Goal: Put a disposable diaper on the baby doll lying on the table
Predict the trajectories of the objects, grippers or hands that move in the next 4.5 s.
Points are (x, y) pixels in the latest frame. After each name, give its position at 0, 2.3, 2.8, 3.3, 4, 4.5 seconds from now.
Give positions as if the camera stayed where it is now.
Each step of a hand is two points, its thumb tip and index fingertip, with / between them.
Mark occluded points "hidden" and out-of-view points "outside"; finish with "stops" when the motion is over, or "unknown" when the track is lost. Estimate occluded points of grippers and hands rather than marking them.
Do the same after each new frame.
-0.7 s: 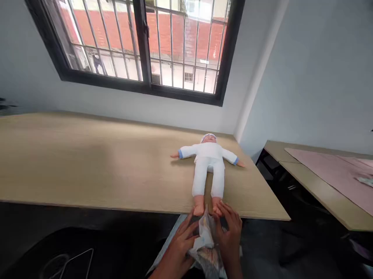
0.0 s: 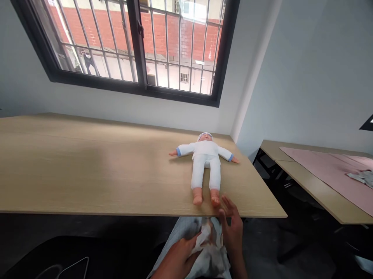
baby doll in white outfit: (206, 156) hidden (200, 147) (201, 147) (204, 136) (205, 132)
white disposable diaper: (209, 250) hidden hidden hidden (230, 198) (207, 191)

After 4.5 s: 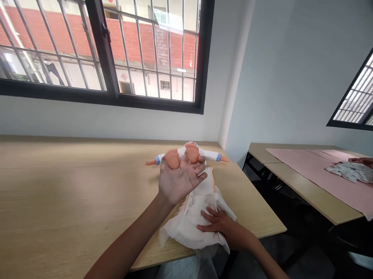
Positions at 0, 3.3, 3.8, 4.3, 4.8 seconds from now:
baby doll in white outfit: (184, 154) (184, 146) stops
white disposable diaper: (197, 217) (191, 195) stops
left hand: (182, 155)/(192, 153) (181, 140)/(186, 142) (178, 138)/(186, 142) (174, 134)/(188, 140) (178, 135)/(191, 142)
right hand: (213, 237)/(197, 227) (216, 174)/(213, 172) (216, 167)/(213, 168) (213, 168)/(211, 168) (206, 175)/(204, 177)

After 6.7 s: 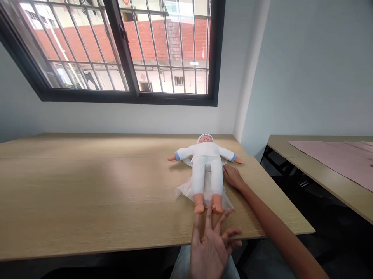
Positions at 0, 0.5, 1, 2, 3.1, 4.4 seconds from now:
left hand: (205, 216)/(215, 204) (205, 156)/(205, 157) (204, 153)/(206, 156) (205, 153)/(205, 156) (201, 149)/(199, 152) (203, 152)/(203, 155)
right hand: (223, 168)/(222, 172) (214, 152)/(212, 150) (210, 153)/(209, 155) (210, 154)/(209, 156) (213, 148)/(213, 152) (210, 148)/(207, 152)

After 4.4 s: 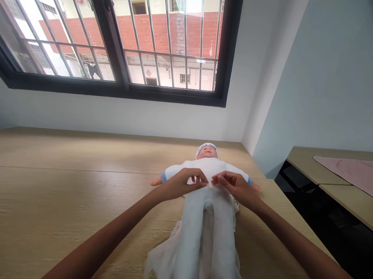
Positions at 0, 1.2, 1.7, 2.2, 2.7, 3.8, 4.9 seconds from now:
left hand: (205, 184)/(205, 187) (204, 201)/(207, 195) (210, 195)/(207, 178) (211, 211)/(198, 203) (209, 205)/(205, 186) (211, 232)/(190, 235) (213, 206)/(208, 222)
right hand: (218, 178)/(213, 183) (219, 198)/(216, 192) (214, 212)/(213, 208) (213, 202)/(215, 182) (214, 203)/(218, 195) (208, 215)/(219, 230) (210, 202)/(210, 222)

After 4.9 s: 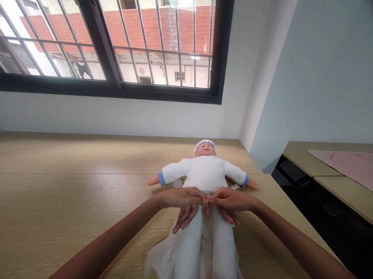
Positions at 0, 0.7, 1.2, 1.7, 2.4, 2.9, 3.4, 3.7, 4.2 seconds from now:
white disposable diaper: (206, 246) (206, 246) (206, 246) (206, 246) (206, 246) (205, 263) (217, 242) (219, 233) (218, 184)
left hand: (211, 202)/(207, 218) (210, 198)/(208, 219) (209, 201)/(206, 220) (217, 259)/(212, 251) (179, 258)/(194, 195) (185, 259)/(197, 196) (191, 245)/(203, 212) (191, 229)/(202, 227) (204, 178)/(195, 187)

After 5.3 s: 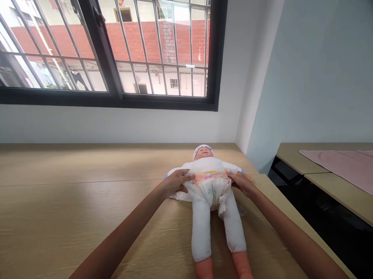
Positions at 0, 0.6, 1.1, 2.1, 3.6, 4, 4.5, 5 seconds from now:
white disposable diaper: (211, 187) (211, 186) (212, 194) (211, 192) (214, 193) stops
left hand: (198, 176)/(195, 181) (193, 169)/(188, 175) (220, 197)/(217, 171) (208, 179)/(210, 169) (207, 183)/(215, 179) stops
right hand: (224, 173)/(222, 175) (232, 167)/(232, 169) (212, 180)/(207, 168) (213, 180)/(215, 168) (217, 174)/(216, 178) (216, 173)/(216, 177) (216, 173)/(216, 176) (218, 176)/(215, 180)

